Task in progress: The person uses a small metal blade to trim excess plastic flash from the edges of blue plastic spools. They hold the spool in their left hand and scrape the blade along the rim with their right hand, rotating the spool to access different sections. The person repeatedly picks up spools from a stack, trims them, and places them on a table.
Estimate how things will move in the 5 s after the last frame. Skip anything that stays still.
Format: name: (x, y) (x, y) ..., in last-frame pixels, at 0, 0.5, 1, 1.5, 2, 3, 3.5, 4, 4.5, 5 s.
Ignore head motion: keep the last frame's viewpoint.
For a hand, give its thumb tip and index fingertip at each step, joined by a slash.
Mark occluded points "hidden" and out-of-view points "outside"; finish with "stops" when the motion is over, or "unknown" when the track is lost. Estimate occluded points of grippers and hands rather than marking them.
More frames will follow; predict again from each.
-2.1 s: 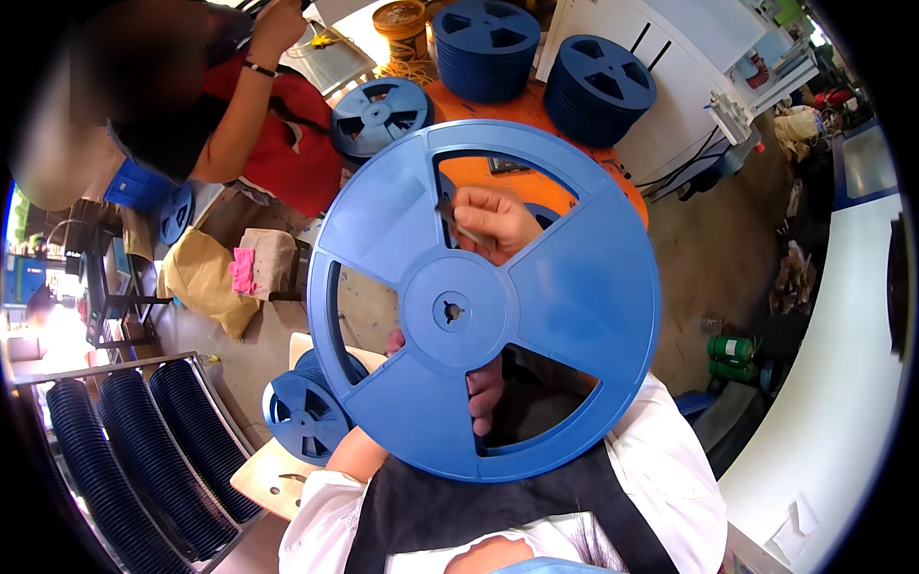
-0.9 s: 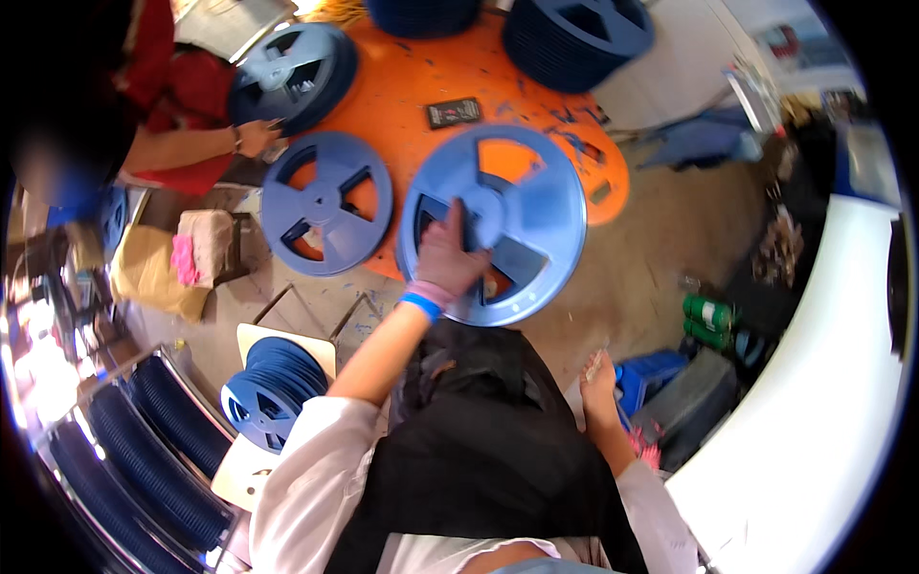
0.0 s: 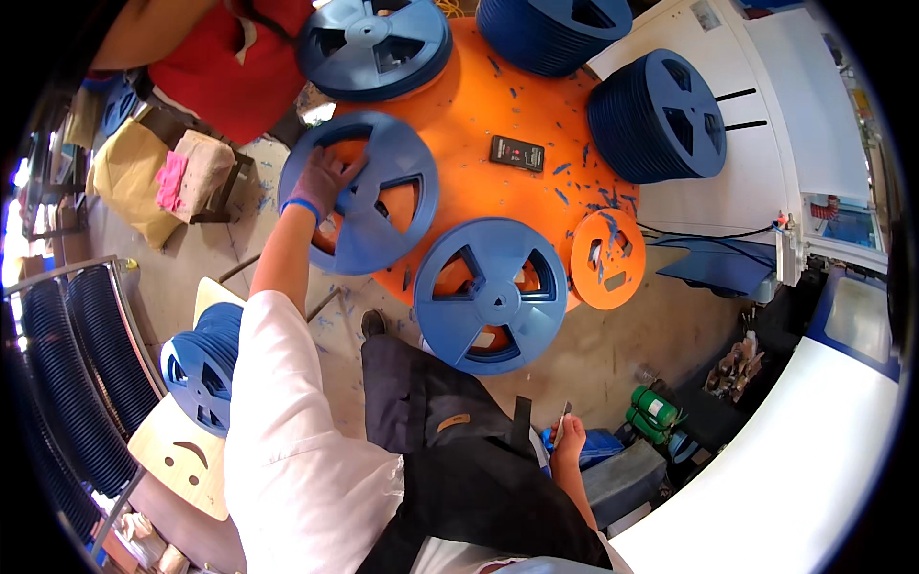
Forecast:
blue plastic spool: (358, 192) (364, 226) (304, 374) (295, 406) (288, 438) (319, 465) (312, 463) (301, 476) (292, 480) (289, 471)
small metal blade: (563, 420) (536, 372) (400, 444) (381, 484) (382, 536) (389, 532) (399, 526) (385, 544) (375, 548) (378, 548)
left hand: (330, 194)/(361, 159) (357, 275)/(346, 207) (353, 441)/(381, 351) (320, 487)/(346, 400) (326, 528)/(359, 442) (350, 545)/(390, 455) (348, 554)/(388, 462) (348, 564)/(391, 470) (349, 568)/(400, 468) (337, 559)/(398, 470)
right hand: (567, 413)/(562, 420) (544, 358)/(534, 362) (406, 454)/(434, 453) (391, 493)/(420, 496) (385, 539)/(411, 540) (399, 539)/(425, 536) (404, 530)/(433, 535) (393, 546)/(421, 545) (385, 551)/(411, 552) (387, 557)/(412, 554)

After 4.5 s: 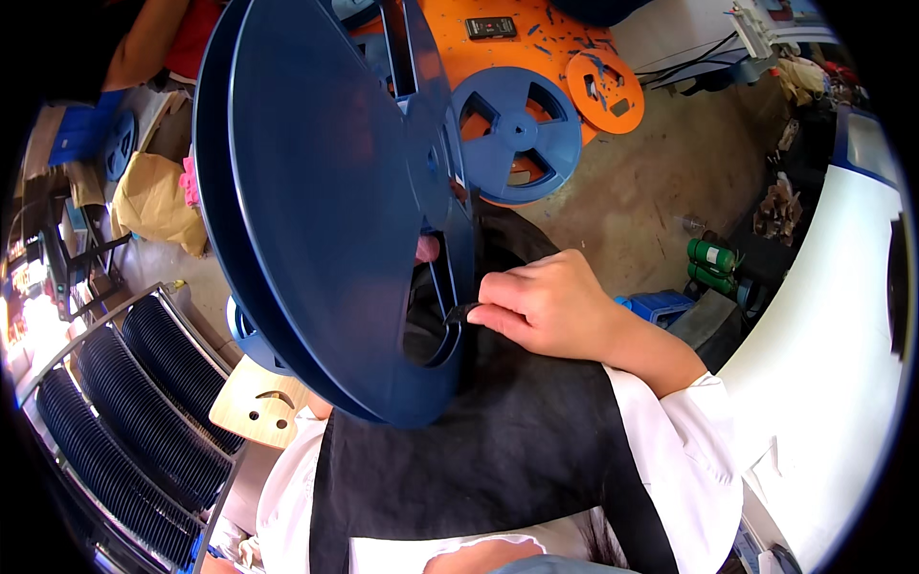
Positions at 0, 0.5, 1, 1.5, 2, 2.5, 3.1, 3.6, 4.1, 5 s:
blue plastic spool: (362, 187) (359, 189) (358, 186) (384, 161) (388, 164) (379, 154) (369, 152) (360, 161) (341, 162) (467, 170)
small metal blade: (462, 311) (466, 314) (470, 322) (476, 225) (470, 221) (532, 184) (480, 137) (517, 140) (628, 96) (431, 45)
left hand: (427, 255)/(463, 186) (415, 267)/(462, 193) (410, 258)/(448, 191) (419, 239)/(457, 185) (427, 245)/(460, 188) (405, 224)/(455, 166) (313, 205)/(435, 177) (325, 287)/(434, 224) (298, 276)/(415, 212) (363, 224)/(481, 228)
right hand: (475, 311)/(502, 305) (478, 321)/(505, 313) (483, 325)/(511, 316) (491, 228)/(515, 222) (484, 231)/(516, 224) (547, 183)/(553, 197) (525, 143)/(520, 137) (554, 154)/(553, 147) (632, 100)/(629, 99) (435, 38)/(442, 67)

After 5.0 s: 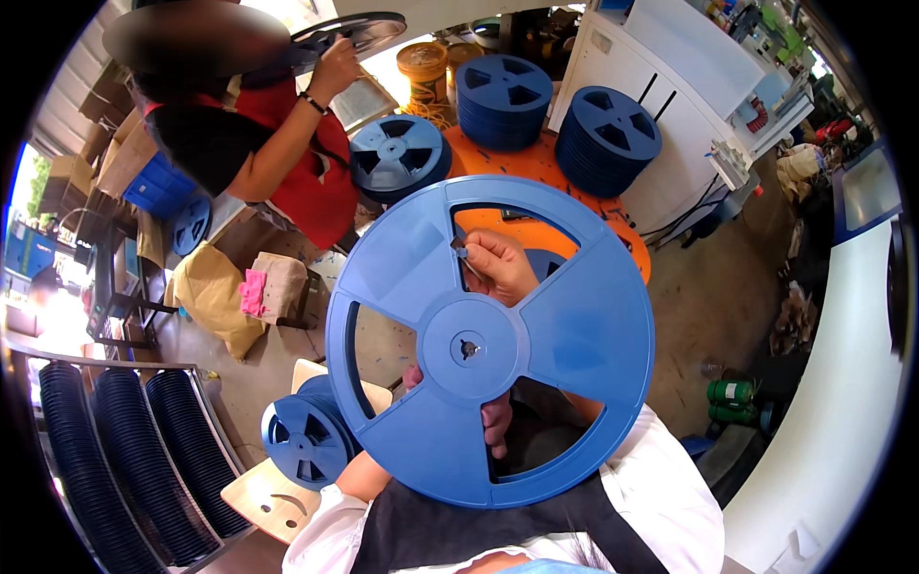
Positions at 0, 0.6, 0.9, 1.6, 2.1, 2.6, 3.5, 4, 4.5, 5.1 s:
blue plastic spool: (478, 344) (493, 315) (480, 257) (536, 305) stops
blue plastic spool: (432, 261) (432, 261) (432, 261) (432, 261) (381, 205) (241, 237) hidden outside (328, 135) (359, 142)
small metal blade: (462, 253) (594, 340) (619, 358) (627, 384) (622, 393) (568, 350) (512, 307) (515, 309) (511, 320) (510, 332)
left hand: (409, 372)/(486, 382) (424, 352)/(498, 318) (484, 278)/(464, 254) (442, 305)/(422, 272) (408, 289)/(418, 244) (404, 316)/(380, 294) (405, 308)/(418, 279) (411, 287)/(437, 287) (426, 268)/(460, 280) (442, 247)/(468, 264)
right hand: (465, 248)/(469, 268) (515, 266)/(512, 277) (624, 346)/(616, 351) (630, 368)/(623, 378) (623, 381)/(619, 392) (572, 345)/(566, 354) (515, 305)/(513, 314) (515, 299)/(511, 309) (515, 310)/(508, 318) (516, 315)/(507, 322)

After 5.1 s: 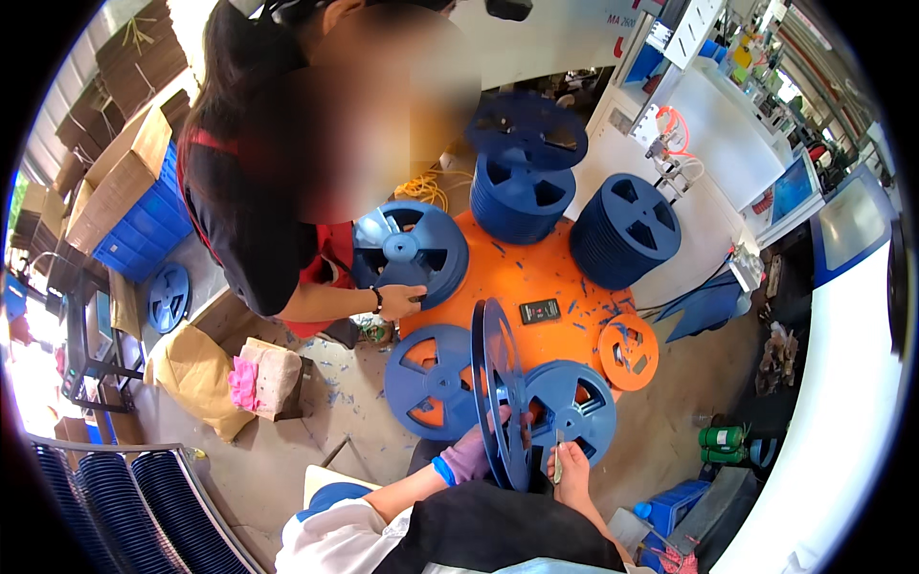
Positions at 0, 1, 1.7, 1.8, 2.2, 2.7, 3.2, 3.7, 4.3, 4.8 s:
blue plastic spool: (501, 395) (496, 384) (484, 374) (484, 375) (486, 378) (485, 381) (478, 380) (483, 380) stops
small metal blade: (557, 459) (555, 439) (540, 430) (539, 428) (538, 430) (535, 430) (525, 430) (531, 431) stops
left hand: (506, 404)/(527, 413) (497, 394)/(515, 398) (487, 391)/(507, 393) (487, 393)/(505, 393) (489, 395)/(508, 397) (485, 393)/(509, 399) (478, 392)/(502, 401) (483, 393)/(509, 399) (490, 398)/(509, 400) (492, 401)/(505, 397)
right hand: (561, 443)/(554, 450) (558, 423)/(551, 432) (543, 416)/(537, 423) (542, 415)/(535, 423) (542, 417)/(536, 425) (536, 416)/(531, 425) (527, 411)/(523, 420) (532, 412)/(527, 421) stops

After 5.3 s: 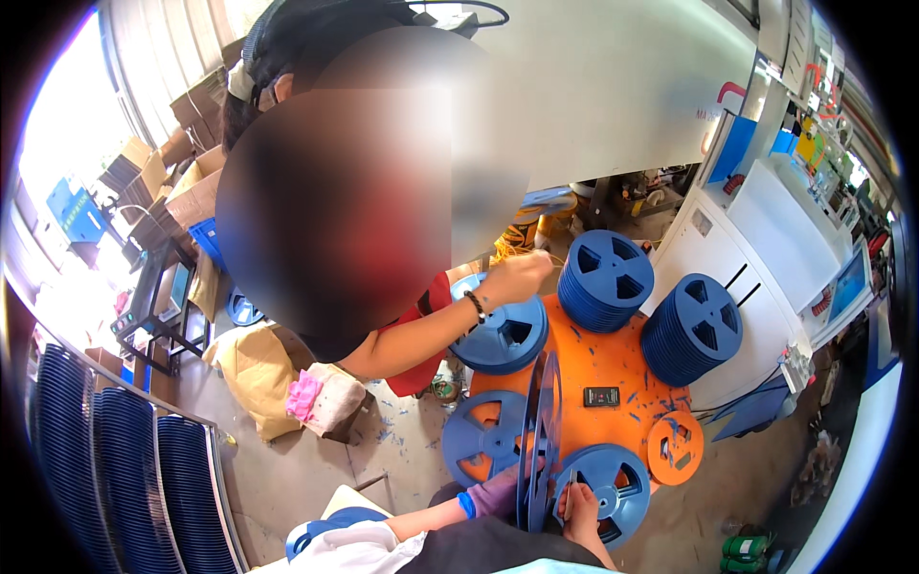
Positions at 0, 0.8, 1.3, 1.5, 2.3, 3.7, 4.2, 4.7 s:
blue plastic spool: (540, 441) (542, 441) (547, 441) (544, 421) (563, 440) (556, 458) (550, 457) (558, 443)
small metal blade: (570, 495) (570, 497) (575, 498) (600, 479) (583, 483) (568, 519) (540, 551) (546, 533)
left hand: (540, 454)/(556, 459) (544, 457)/(557, 454) (549, 456)/(561, 453) (542, 439)/(563, 441) (588, 470)/(584, 441) (575, 499)/(578, 450) (569, 493)/(576, 450) (554, 481)/(568, 444)
right hand: (574, 482)/(567, 489) (576, 482)/(570, 489) (583, 481)/(576, 488) (608, 470)/(598, 477) (588, 489)/(603, 491) (575, 523)/(589, 526) (547, 556)/(565, 559) (547, 537)/(560, 537)

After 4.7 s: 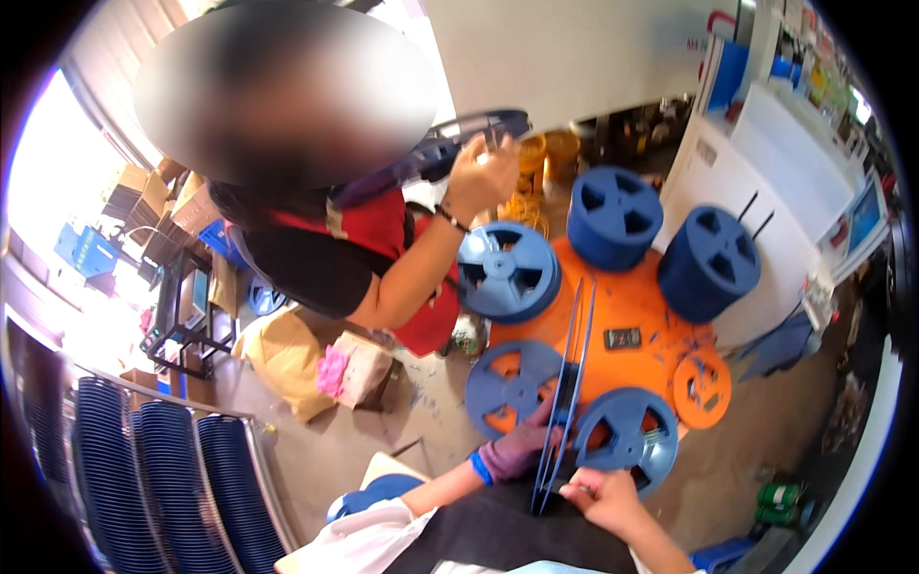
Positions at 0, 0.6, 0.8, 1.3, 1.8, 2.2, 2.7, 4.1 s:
blue plastic spool: (564, 395) (562, 396) (567, 395) (551, 383) (541, 373) (542, 380) (547, 386) (558, 391)
small metal blade: (559, 488) (554, 483) (552, 485) (605, 445) (577, 446) (588, 408) (557, 451) (576, 437)
left hand: (561, 433)/(577, 395) (555, 431)/(569, 394) (558, 433)/(566, 388) (551, 409)/(575, 393) (539, 384)/(575, 382) (542, 396)/(579, 396) (544, 415)/(576, 401) (559, 426)/(577, 391)
right hand: (559, 492)/(573, 492) (554, 488)/(567, 490) (556, 487)/(569, 490) (605, 446)/(602, 455) (546, 450)/(544, 432) (590, 424)/(591, 411) (566, 460)/(575, 449) (584, 442)/(596, 446)

